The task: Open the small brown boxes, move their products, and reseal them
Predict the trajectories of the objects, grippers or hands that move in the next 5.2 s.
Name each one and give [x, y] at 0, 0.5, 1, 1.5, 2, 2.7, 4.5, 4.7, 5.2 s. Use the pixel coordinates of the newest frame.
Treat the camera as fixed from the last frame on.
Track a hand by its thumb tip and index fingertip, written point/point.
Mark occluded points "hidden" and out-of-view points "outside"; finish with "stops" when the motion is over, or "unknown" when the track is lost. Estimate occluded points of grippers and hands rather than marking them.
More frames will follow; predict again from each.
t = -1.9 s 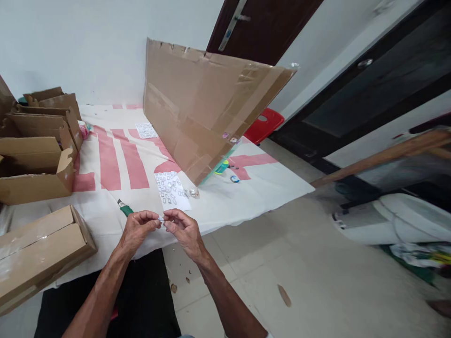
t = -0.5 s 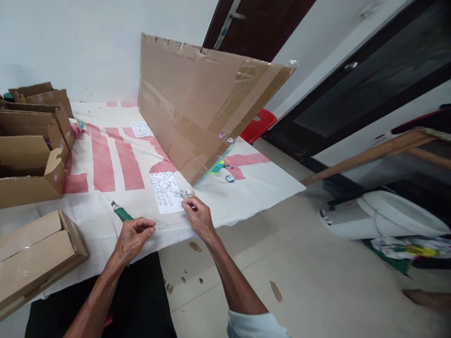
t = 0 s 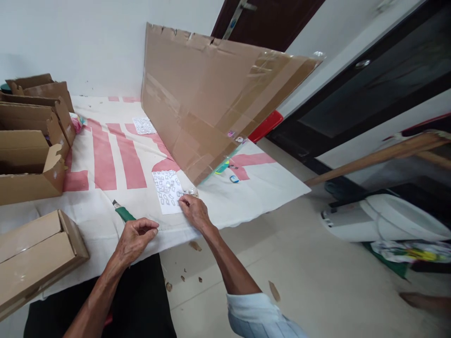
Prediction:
small brown cardboard box: [39, 258] [39, 258] [39, 258] [39, 258] [39, 258] [39, 258] [39, 258] [39, 258] [48, 251]
crumpled scrap of clear tape: [181, 198] [180, 198] [179, 196] [189, 192] [185, 197] [190, 189] [188, 199] stops
left hand: [161, 232]/[159, 229] [161, 232]/[159, 229] [160, 231]/[158, 228] [159, 231]/[156, 228] [159, 231]/[157, 228] [157, 231]/[157, 230] [112, 309]/[119, 303] outside outside
right hand: [181, 202]/[179, 206] [181, 202]/[178, 204] [179, 202]/[176, 205] [194, 202]/[186, 199] [188, 205]/[183, 204] [195, 194]/[193, 191] unknown

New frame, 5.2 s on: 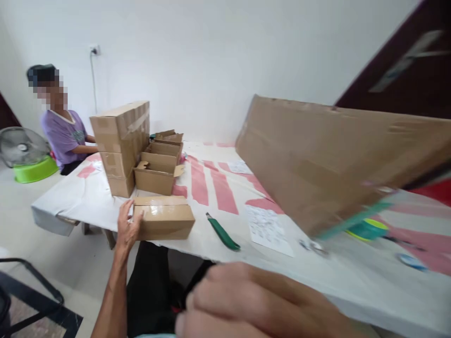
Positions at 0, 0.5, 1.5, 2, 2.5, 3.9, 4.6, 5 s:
small brown cardboard box: [163, 217] [175, 219] [174, 221] [177, 223] [187, 228] [176, 226] [177, 229] [179, 229]
green utility knife: [223, 233] [223, 233] hidden hidden hidden [218, 228] [208, 214] [198, 211]
left hand: [141, 211]/[136, 201] [151, 210]/[144, 197] [151, 233]/[141, 209] [151, 238]/[144, 219] [154, 244]/[149, 220] [152, 232]/[152, 216] stops

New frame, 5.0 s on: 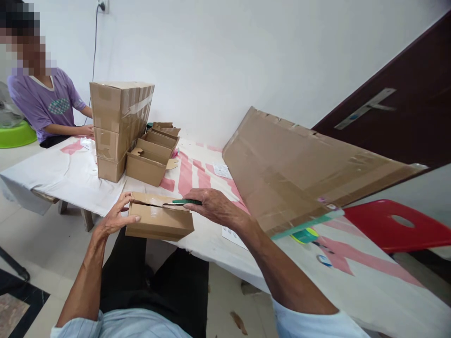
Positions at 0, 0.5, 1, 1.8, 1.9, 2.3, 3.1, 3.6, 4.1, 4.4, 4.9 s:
small brown cardboard box: [159, 217] [159, 216] [159, 216] [166, 214] [164, 213] [167, 215] [164, 214] [164, 215] [164, 214] [173, 211] [173, 211]
green utility knife: [185, 202] [180, 200] [217, 199] [222, 222] [223, 226] [226, 241] stops
yellow snack box: hidden hidden hidden hidden hidden [166, 210] [164, 209] [163, 209] [173, 194] [191, 178] [174, 187]
left hand: [139, 218]/[140, 203] [139, 218]/[140, 203] [139, 217]/[140, 195] [143, 220]/[142, 190] [143, 219]/[142, 189] [141, 220]/[143, 190] [144, 220]/[139, 188] [145, 221]/[139, 185] [147, 215]/[140, 181] [152, 202]/[147, 178] [166, 182]/[162, 167]
right hand: [184, 203]/[181, 205] [179, 202]/[182, 205] [212, 204]/[208, 203] [183, 214]/[181, 206] [187, 216]/[184, 215] [183, 236]/[181, 232] [178, 208]/[176, 207] [176, 211]/[179, 210] [181, 192]/[176, 185] [206, 168]/[197, 164] [193, 159]/[186, 151]

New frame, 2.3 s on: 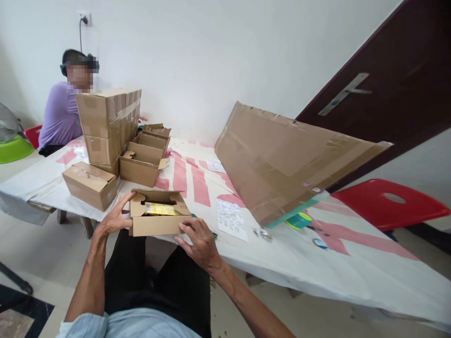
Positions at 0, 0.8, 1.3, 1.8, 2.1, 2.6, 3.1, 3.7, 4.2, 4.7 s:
yellow snack box: [161, 209] [159, 209] [158, 209] [165, 194] [180, 177] [163, 186] [150, 169] [150, 177] [153, 173] [159, 164]
left hand: [136, 221]/[136, 193] [139, 221]/[133, 190] [140, 222]/[133, 188] [142, 216]/[134, 184] [145, 203]/[140, 181] [154, 182]/[151, 169] [145, 178]/[138, 169] [146, 184]/[138, 177] [148, 182]/[143, 173] [150, 177]/[142, 160]
right hand: [178, 233]/[176, 230] [172, 206]/[170, 206] [171, 210]/[174, 209] [172, 191]/[168, 184] [191, 166]/[184, 163] [177, 159]/[172, 151] [166, 173]/[162, 164] [162, 180]/[160, 175] [166, 178]/[163, 170] [173, 174]/[173, 158]

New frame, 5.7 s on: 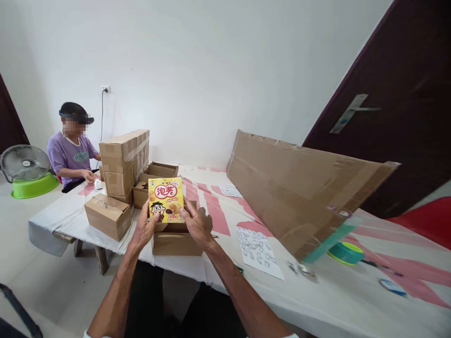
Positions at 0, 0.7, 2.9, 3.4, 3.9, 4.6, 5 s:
green utility knife: [240, 270] [240, 270] [240, 270] [240, 270] [218, 224] [221, 230] [222, 242]
yellow snack box: [166, 200] [164, 190] hidden [160, 196] [164, 188] stops
left hand: [161, 210]/[158, 199] [153, 203]/[151, 190] unknown
right hand: [179, 207]/[178, 192] [175, 209]/[172, 193] [193, 217]/[192, 217] [220, 256]/[214, 245] [226, 259]/[215, 244] [222, 254]/[215, 246] [223, 259]/[215, 247]

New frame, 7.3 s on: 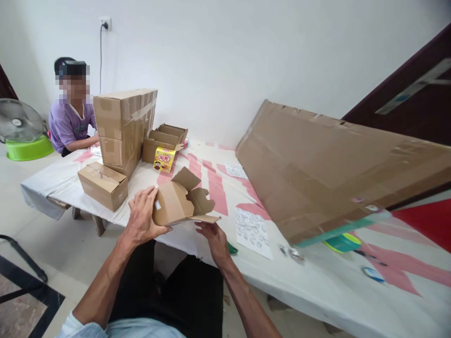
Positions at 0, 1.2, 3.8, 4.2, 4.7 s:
small brown cardboard box: [180, 202] [180, 200] [164, 152] [165, 155] [165, 155]
green utility knife: [231, 248] hidden [215, 225] [214, 230] [216, 230]
left hand: [169, 228]/[161, 188] [173, 229]/[169, 192] [167, 164]/[165, 168] [175, 181]/[173, 176] [102, 167]/[96, 165]
right hand: [200, 222]/[199, 220] [171, 208]/[165, 205] [216, 230]/[215, 221] [216, 235]/[214, 227] [218, 235]/[216, 227]

